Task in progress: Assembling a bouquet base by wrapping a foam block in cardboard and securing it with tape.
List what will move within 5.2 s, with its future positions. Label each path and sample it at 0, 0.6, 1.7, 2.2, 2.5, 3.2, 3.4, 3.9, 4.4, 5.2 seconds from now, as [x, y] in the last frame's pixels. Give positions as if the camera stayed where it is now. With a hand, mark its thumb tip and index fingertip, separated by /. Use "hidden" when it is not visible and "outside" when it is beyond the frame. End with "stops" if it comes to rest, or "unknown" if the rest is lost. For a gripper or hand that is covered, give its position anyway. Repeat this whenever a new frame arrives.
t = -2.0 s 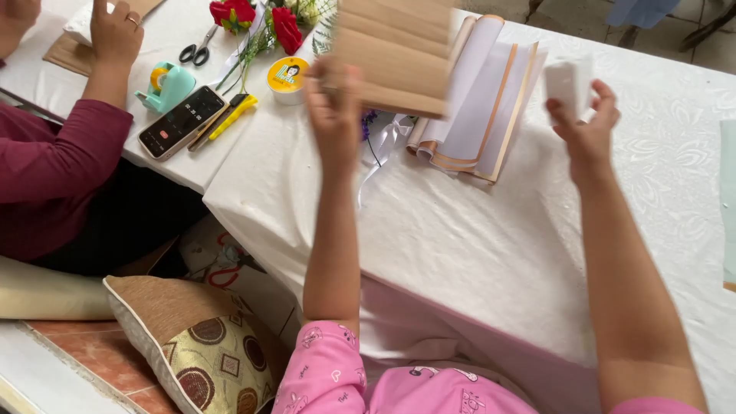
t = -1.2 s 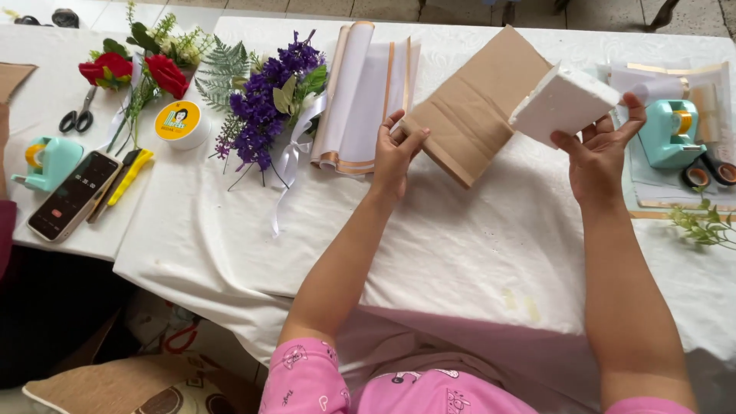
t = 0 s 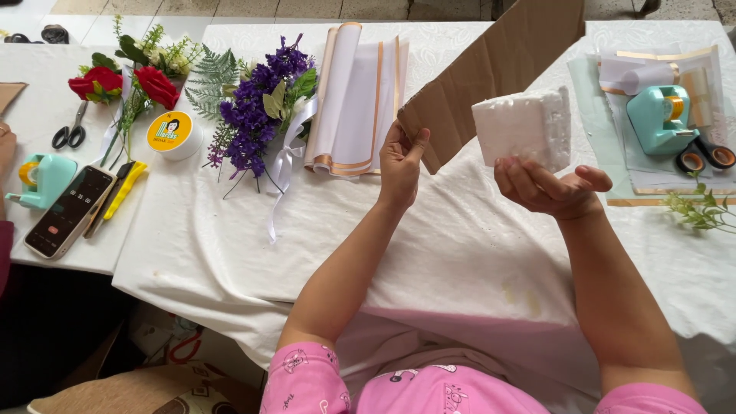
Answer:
brown cardboard sheet: [492, 75] [506, 70] [495, 72] [517, 76] [506, 82] [535, 123] [571, 143] [567, 146] [568, 154] [572, 155]
white foam block: [522, 130] [537, 94] [527, 106] [514, 132] [521, 139] [518, 160] [518, 157] [509, 152] stops
left hand: [425, 130]/[421, 116] [432, 134]/[431, 123] [429, 133]/[431, 120] [461, 151]/[466, 121] [453, 161]/[475, 131] [468, 184]/[474, 129] [470, 181]/[473, 125] [453, 171]/[457, 124] [473, 175]/[452, 121] [486, 186]/[474, 146]
right hand: [506, 170]/[505, 162] [540, 128]/[564, 103] [525, 138]/[542, 121] [532, 154]/[542, 115] [510, 163]/[533, 124] [490, 188]/[509, 140] [494, 185]/[516, 137] [506, 164]/[498, 154] [528, 168]/[524, 121] [527, 164]/[532, 136]

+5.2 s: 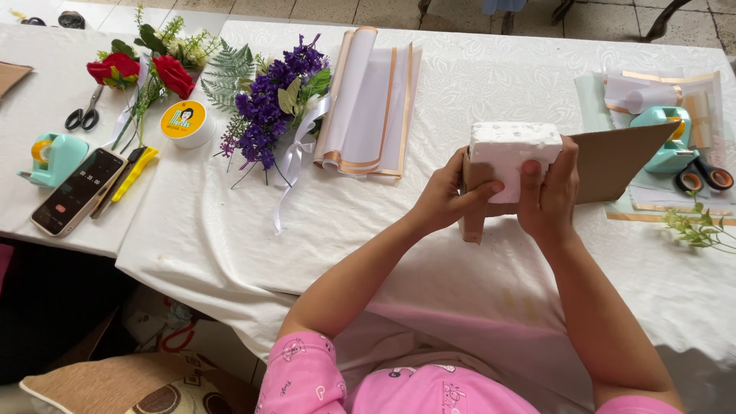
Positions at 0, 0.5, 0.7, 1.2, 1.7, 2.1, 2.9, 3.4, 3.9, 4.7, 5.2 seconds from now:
brown cardboard sheet: [581, 164] [566, 122] [548, 79] [566, 74] [594, 124] [574, 112] [569, 124] [562, 122] [560, 106] [567, 151] [579, 142]
white foam block: [514, 159] [479, 131] [420, 102] [419, 102] [446, 122] [442, 119] [514, 139] [509, 142] [513, 140] [500, 148] [512, 156]
left hand: [495, 191]/[485, 151] [472, 160]/[457, 140] [416, 116]/[416, 109] [407, 121]/[419, 113] [434, 142]/[444, 128] [438, 142]/[433, 121] [464, 173]/[463, 121] [472, 187]/[471, 131] [469, 170]/[468, 121] [483, 189]/[481, 154] [506, 198]/[489, 141]
right hand: [537, 169]/[543, 144] [515, 176]/[546, 122] [457, 222]/[475, 155] [452, 210]/[456, 196] [491, 207]/[491, 183] [479, 238]/[471, 246] [519, 162]/[524, 137] [505, 170]/[513, 138] [511, 163]/[524, 123] [504, 182]/[518, 141] [486, 193]/[532, 134]

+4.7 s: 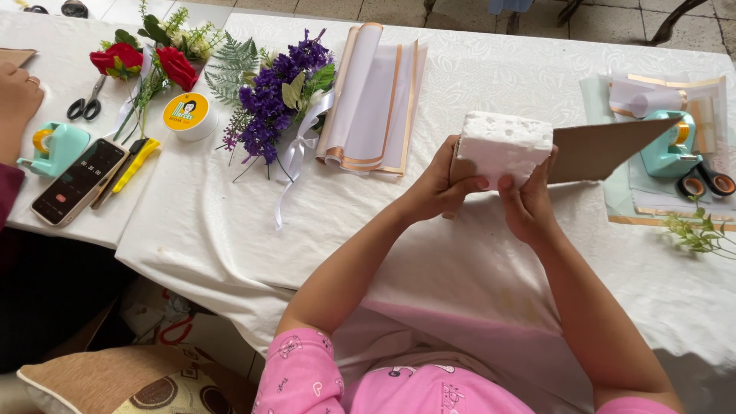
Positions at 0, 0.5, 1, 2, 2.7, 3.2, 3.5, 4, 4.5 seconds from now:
brown cardboard sheet: [572, 152] [584, 143] [585, 142] [562, 132] [586, 92] [586, 93] [589, 97] [591, 142] [598, 204]
white foam block: [505, 147] [516, 156] [517, 157] [508, 162] [433, 104] [446, 111] [448, 113] [452, 124] [471, 135]
left hand: [486, 188]/[485, 153] [509, 198]/[494, 140] [483, 201]/[481, 140] [496, 196]/[483, 146] [421, 124]/[432, 107] [433, 134]/[443, 124] [435, 137]/[444, 128] [437, 138]/[446, 129] [459, 158]/[453, 136]
right hand: [507, 182]/[523, 141] [489, 192]/[537, 134] [475, 192]/[525, 134] [516, 175]/[538, 133] [584, 180]/[552, 130] [459, 188]/[476, 207] [456, 215]/[465, 218] [512, 178]/[500, 185] [562, 167]/[544, 175]

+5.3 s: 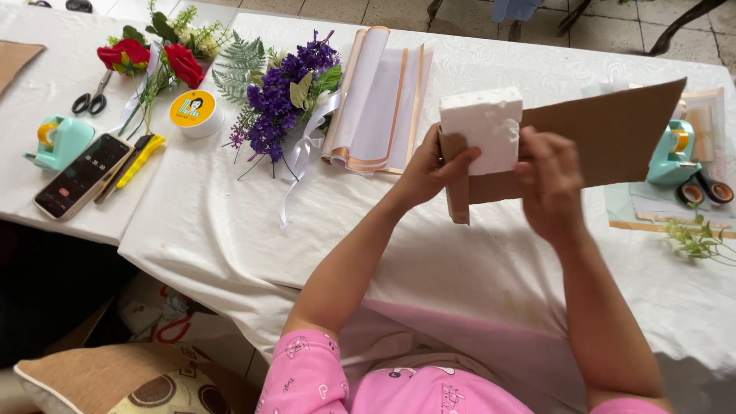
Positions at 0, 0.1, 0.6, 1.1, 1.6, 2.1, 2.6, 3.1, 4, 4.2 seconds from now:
brown cardboard sheet: [572, 138] [560, 138] [549, 155] [557, 149] [548, 147] [539, 143] [556, 113] [584, 193] [464, 195] [466, 195]
white foam block: [482, 131] [479, 132] [474, 138] [489, 140] [487, 148] [479, 149] [452, 125] [467, 144] [485, 137] [483, 138]
left hand: [471, 157]/[461, 132] [469, 156]/[458, 128] [477, 160]/[468, 137] [482, 170]/[470, 141] [476, 172]/[465, 138] [480, 173]/[467, 144] [448, 134]/[452, 117] [467, 150]/[460, 138] [465, 150]/[460, 114] [429, 156]/[455, 108]
right hand: [519, 169]/[526, 133] [505, 168]/[511, 138] [496, 174]/[506, 142] [509, 167]/[514, 141] [500, 170]/[520, 140] [491, 172]/[507, 148] [626, 147]/[621, 142] [569, 150]/[578, 134] [476, 193]/[527, 140] [476, 190]/[523, 136]

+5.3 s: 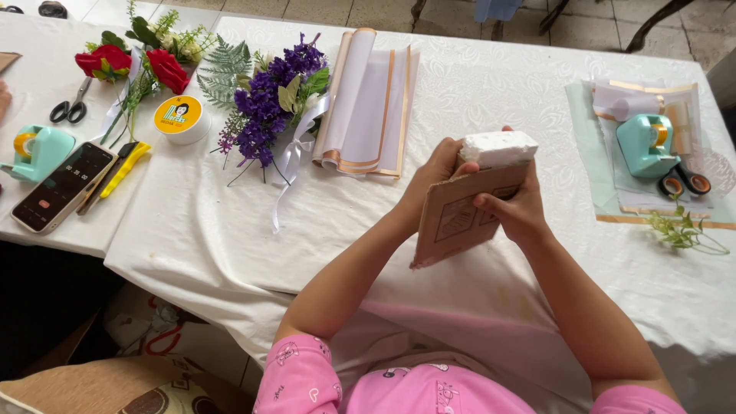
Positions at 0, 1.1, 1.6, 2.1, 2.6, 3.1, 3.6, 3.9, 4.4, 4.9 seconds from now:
brown cardboard sheet: [469, 209] [478, 190] [475, 185] [473, 190] [481, 190] [480, 190] [487, 190] [489, 190] [491, 190] [502, 186]
white foam block: [498, 152] [454, 131] [463, 119] [475, 126] [483, 128] [484, 129] [484, 119] [494, 118] [501, 124] [481, 129]
left hand: [479, 162]/[473, 144] [464, 175]/[439, 120] [471, 171]/[437, 98] [456, 163]/[454, 155] [464, 174]/[453, 147] [467, 171]/[443, 116] [462, 161]/[443, 145] [466, 158]/[454, 145] [474, 166]/[458, 153] [458, 159]/[432, 139]
right hand: [461, 202]/[496, 147] [519, 223]/[486, 168] [484, 209]/[478, 183] [499, 217]/[501, 243] [493, 224]/[483, 224] [483, 226]/[472, 218] [510, 214]/[487, 174] [501, 219]/[489, 170] [494, 211]/[475, 185] [519, 172]/[540, 135]

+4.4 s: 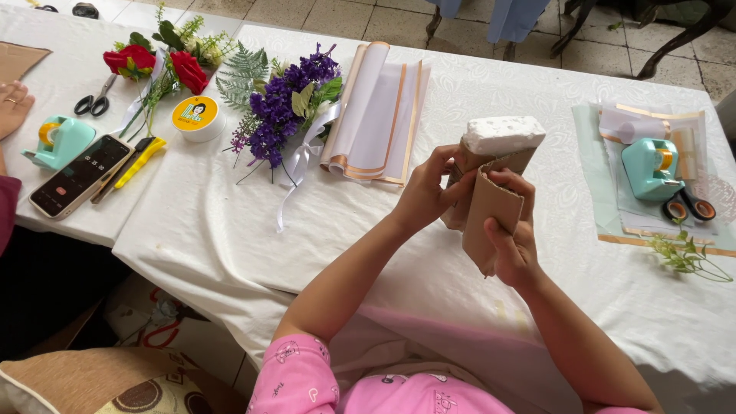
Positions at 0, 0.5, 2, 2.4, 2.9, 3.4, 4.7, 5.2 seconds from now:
brown cardboard sheet: [491, 201] [502, 198] [474, 206] [487, 216] [489, 211] [490, 218] [508, 239] [480, 213]
white foam block: [504, 138] [485, 142] [526, 159] [534, 161] [536, 159] [530, 167] [533, 182] [479, 155]
left hand: [476, 177]/[461, 164] [461, 169]/[437, 150] [483, 202]/[482, 154] [483, 197]/[484, 189] [476, 183]/[487, 186] [490, 194]/[488, 194] [507, 207]/[494, 207] [498, 190]/[470, 162]
right hand: [492, 221]/[475, 195] [519, 185]/[540, 150] [497, 190]/[557, 171] [493, 192]/[535, 152] [498, 188]/[536, 162] [516, 201]/[516, 163] [524, 194]/[519, 143] [546, 178]/[504, 187]

